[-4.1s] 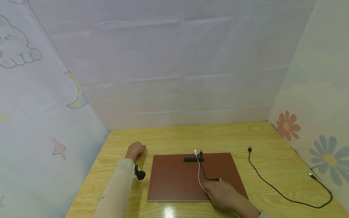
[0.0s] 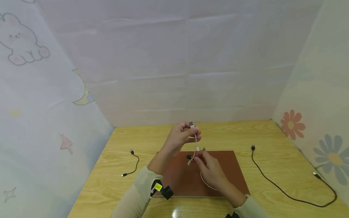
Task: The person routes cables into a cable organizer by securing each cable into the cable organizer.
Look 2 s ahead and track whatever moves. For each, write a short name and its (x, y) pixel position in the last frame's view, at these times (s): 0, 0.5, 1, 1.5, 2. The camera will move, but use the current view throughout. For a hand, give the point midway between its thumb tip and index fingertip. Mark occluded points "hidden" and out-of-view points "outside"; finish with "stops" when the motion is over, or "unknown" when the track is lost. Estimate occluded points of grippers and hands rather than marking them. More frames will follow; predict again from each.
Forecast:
short white USB cable: (196, 145) (195, 149) (191, 157) (194, 164) (196, 166)
left hand: (200, 130) (198, 130) (196, 137) (200, 143) (201, 149)
right hand: (197, 159) (196, 160) (198, 171) (202, 178) (203, 182)

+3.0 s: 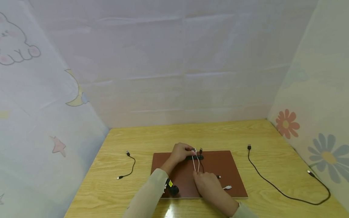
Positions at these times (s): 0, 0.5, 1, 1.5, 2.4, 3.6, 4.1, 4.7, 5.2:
right hand: (201, 182) (201, 181) (199, 180) (200, 181) (203, 181) (199, 184) (199, 190) (199, 193) (199, 193)

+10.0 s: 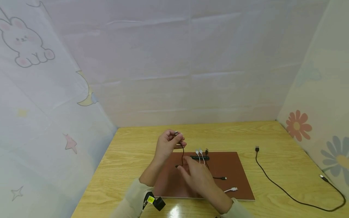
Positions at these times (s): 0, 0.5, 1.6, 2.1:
short black USB cable: (183, 151) (187, 152) (184, 152) (185, 160)
left hand: (185, 136) (188, 136) (184, 135) (191, 140)
right hand: (184, 164) (187, 165) (193, 167) (193, 175)

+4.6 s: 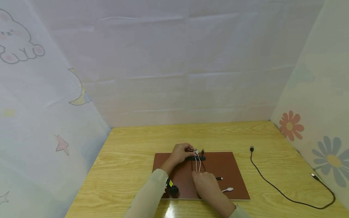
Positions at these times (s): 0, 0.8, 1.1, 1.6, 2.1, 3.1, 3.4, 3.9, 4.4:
right hand: (199, 181) (200, 181) (199, 181) (201, 180) (200, 182) (198, 186) (197, 187) (196, 191) (196, 193)

